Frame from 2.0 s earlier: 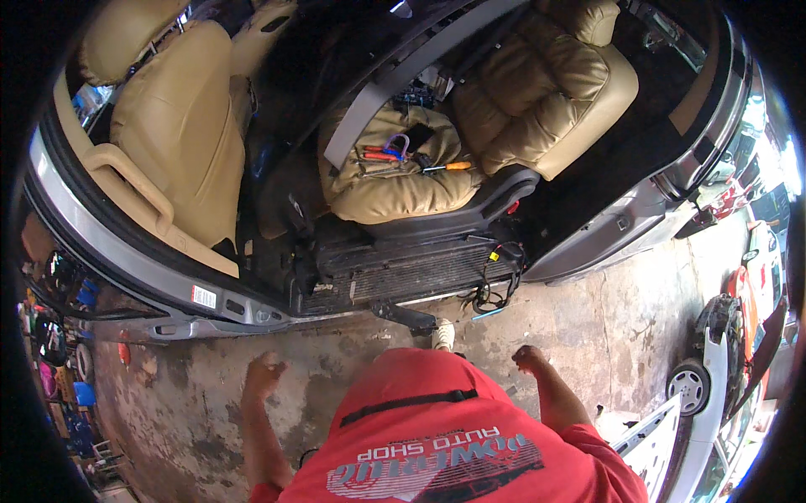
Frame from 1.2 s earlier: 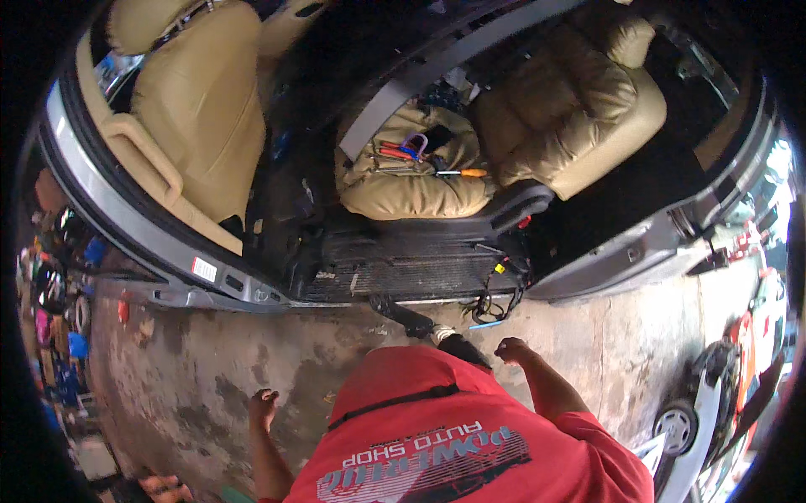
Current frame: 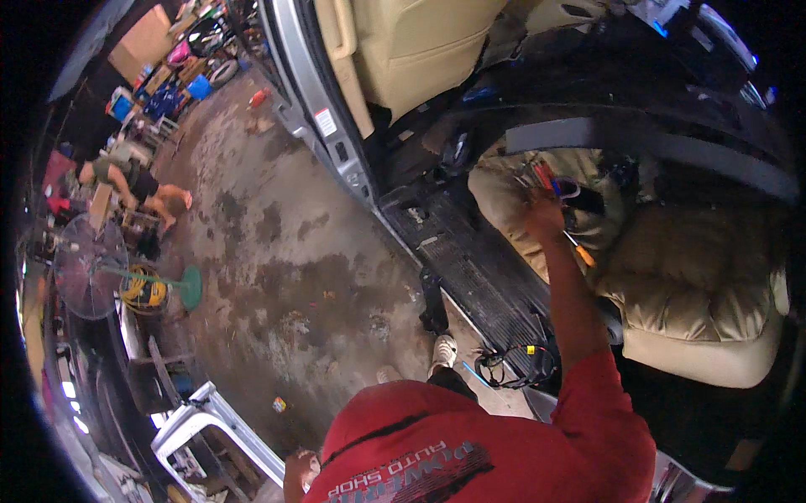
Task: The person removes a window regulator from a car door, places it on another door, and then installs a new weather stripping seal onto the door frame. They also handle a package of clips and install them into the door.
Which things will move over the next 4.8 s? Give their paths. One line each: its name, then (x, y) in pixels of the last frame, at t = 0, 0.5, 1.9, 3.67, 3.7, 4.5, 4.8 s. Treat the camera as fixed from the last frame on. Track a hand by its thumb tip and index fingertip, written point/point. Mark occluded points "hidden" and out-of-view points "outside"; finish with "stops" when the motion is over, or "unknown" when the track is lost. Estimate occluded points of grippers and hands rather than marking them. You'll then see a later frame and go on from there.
left hand: (313, 455)/(312, 452) (319, 454)/(317, 452) (373, 483)/(367, 479) outside outside outside outside
right hand: (523, 211)/(529, 199) (530, 218)/(535, 202) (421, 315)/(419, 299) outside outside outside outside

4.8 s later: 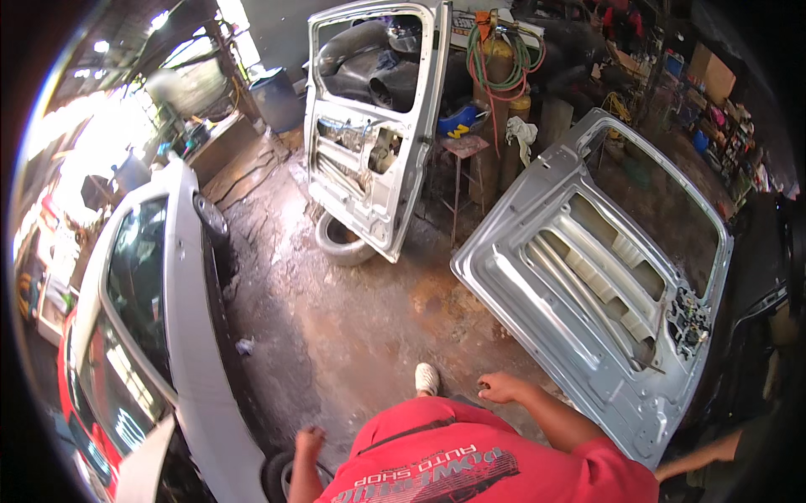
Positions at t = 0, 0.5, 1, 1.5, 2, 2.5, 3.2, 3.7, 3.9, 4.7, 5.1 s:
white plastic bit case with red label: hidden (458, 116) (458, 116) (458, 116) (460, 131) (437, 93) (363, 98) (344, 98) (351, 99) (357, 100) (355, 93)
left hand: (324, 432)/(324, 434) (315, 357)/(314, 360) (309, 205)/(308, 208) (340, 235)/(335, 241) (337, 223)/(331, 227) (372, 137)/(370, 132) (360, 108)/(365, 108) (347, 97)/(347, 99) (357, 108)/(356, 102) (359, 106)/(353, 101) (353, 94)/(355, 101)
right hand: (480, 396)/(480, 382) (437, 264)/(443, 257) (452, 185)/(460, 184) (464, 117)/(469, 118) (459, 131)/(465, 132) (450, 96)/(450, 100) (377, 105)/(379, 96) (363, 114)/(362, 110) (368, 109)/(367, 108) (366, 104)/(366, 107) (366, 99)/(368, 96)

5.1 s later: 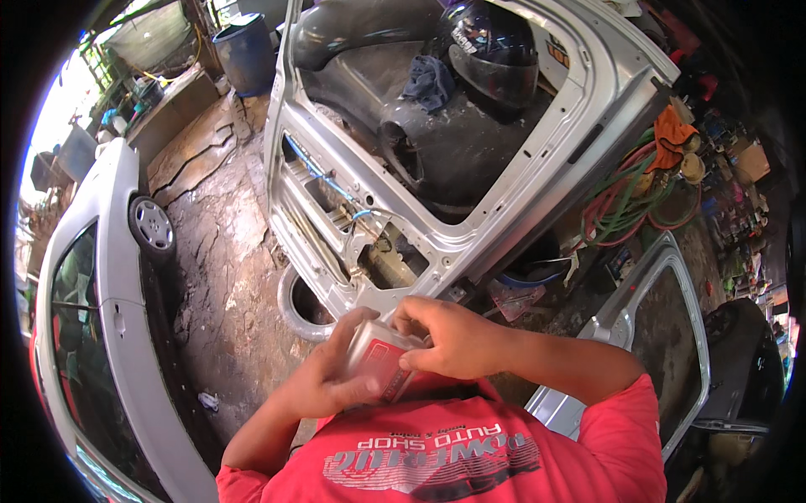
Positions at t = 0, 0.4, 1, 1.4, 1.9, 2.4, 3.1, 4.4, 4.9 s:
white plastic bit case with red label: (382, 362) (369, 359) (348, 370) (366, 368) (361, 373) (350, 381) (353, 384) stops
stubby black and grey screwdriver handle: hidden hidden (366, 338) (373, 329) (394, 286) (371, 318) hidden hidden hidden
dark double-ended screwdriver bit: hidden hidden (343, 338) (348, 330) (381, 281) (345, 321) hidden hidden (370, 332)
left hand: (379, 387)/(371, 315) (319, 331)/(356, 310) (341, 360)/(345, 292) (342, 365)/(344, 276) (354, 338)/(359, 282) (348, 328)/(355, 304) (354, 327)/(363, 324) (355, 326)/(357, 327) (360, 335)/(357, 340)
right hand: (408, 364)/(411, 339) (396, 389)/(386, 339) (408, 443)/(365, 413) (389, 351)/(375, 311) (403, 309)/(392, 274) (386, 327)/(347, 302) (368, 330)/(354, 309) (369, 330)/(370, 312) (403, 340)/(397, 330)

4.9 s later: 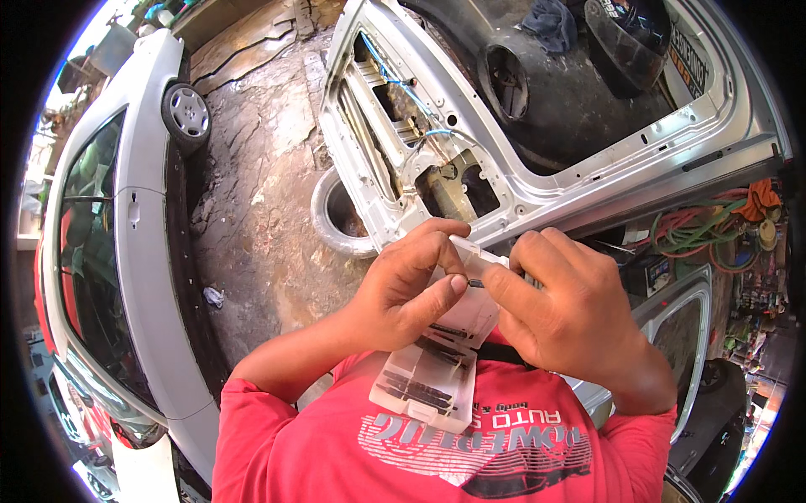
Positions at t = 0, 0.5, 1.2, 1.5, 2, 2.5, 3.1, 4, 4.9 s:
white plastic bit case with red label: (438, 342) (441, 351) (444, 357) (440, 359) (444, 351) (449, 343) (439, 330) (454, 317) (465, 310)
stubby black and grey screwdriver handle: hidden hidden hidden hidden hidden (477, 359) (501, 309) (471, 345) hidden
dark double-ended screwdriver bit: (476, 283) (486, 297) (454, 302) (447, 304) (450, 291) (449, 287) (439, 268) (455, 249) (464, 247)
left hand: (462, 283)/(452, 288) (469, 302)/(453, 304) (410, 293)/(454, 261) (418, 309)/(450, 259) (418, 296)/(445, 244) (417, 286)/(442, 238) (404, 263)/(433, 216) (426, 233)/(456, 196) (440, 255)/(458, 201)
right hand: (513, 302)/(519, 292) (520, 304)/(523, 289) (492, 314)/(492, 303) (484, 328)/(487, 312) (456, 381)/(464, 364) (457, 372)/(457, 354) (474, 324)/(464, 303) (462, 350)/(438, 325) (475, 348)/(436, 333)

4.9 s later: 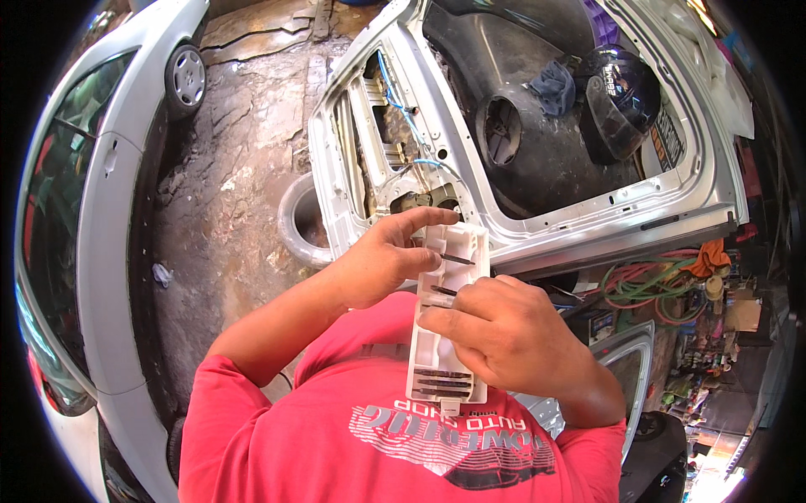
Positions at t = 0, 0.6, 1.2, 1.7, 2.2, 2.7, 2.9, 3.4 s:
white plastic bit case with red label: (448, 314) (446, 311) (456, 310) (452, 307) (485, 310) (472, 267) (442, 260) (412, 253)
stubby black and grey screwdriver handle: hidden hidden hidden (494, 315) (578, 330) hidden hidden hidden
dark double-ended screwdriver bit: (456, 259) (459, 256) (465, 256) (460, 256) (477, 241) (490, 229) (464, 220) (439, 224)
dark double-ended screwdriver bit: hidden hidden hidden (463, 303) (579, 304) (511, 303) (472, 303) (428, 307)
left hand: (437, 262)/(456, 220) (437, 260)/(459, 221) (444, 263)/(465, 222) (442, 258)/(452, 199) (493, 278)/(501, 268) (481, 237)/(480, 245) (458, 224)/(454, 230) (431, 224)/(427, 232)
right hand: (465, 342)/(437, 322) (460, 331)/(440, 313) (465, 335)/(449, 317) (478, 322)/(474, 303) (575, 319)/(580, 304) (513, 311)/(509, 305) (473, 306)/(468, 300) (432, 312)/(428, 310)

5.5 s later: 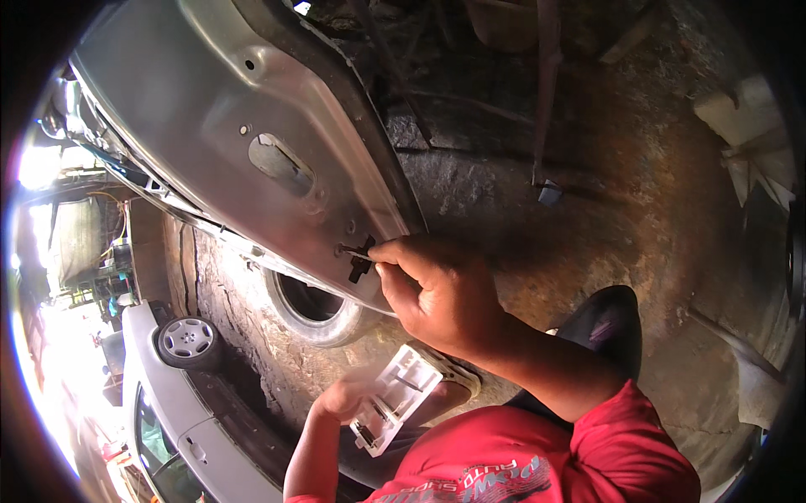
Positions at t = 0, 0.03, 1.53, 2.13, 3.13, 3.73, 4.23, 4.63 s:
white plastic bit case with red label: (395, 399) (396, 400) (349, 384) (329, 373) (319, 383) (343, 380) (364, 374) (360, 370)
stubby black and grey screwdriver handle: hidden hidden (442, 341) (413, 367) hidden hidden hidden hidden
dark double-ended screwdriver bit: (409, 384) (410, 385) (335, 350) (306, 357) (295, 370) (318, 358) (333, 346) (346, 335)
dark double-ended screwdriver bit: (356, 254) (356, 253) hidden (394, 356) (330, 418) hidden hidden hidden
dark double-ended screwdriver bit: hidden hidden hidden hidden hidden (353, 425) (340, 417) (385, 233)
left hand: (383, 387)/(401, 373) (383, 387)/(402, 374) (322, 373)/(334, 353) (308, 374)/(312, 360) (298, 381)/(306, 371) (316, 372)/(330, 360) (334, 359)/(347, 342) (330, 360)/(343, 335)
right hand: (386, 268)/(381, 260) (386, 268)/(381, 260) (416, 312)/(404, 293) (399, 359)/(395, 349) (332, 413)/(325, 409) (357, 425)/(358, 417) (354, 420)/(340, 413) (403, 242)/(395, 230)

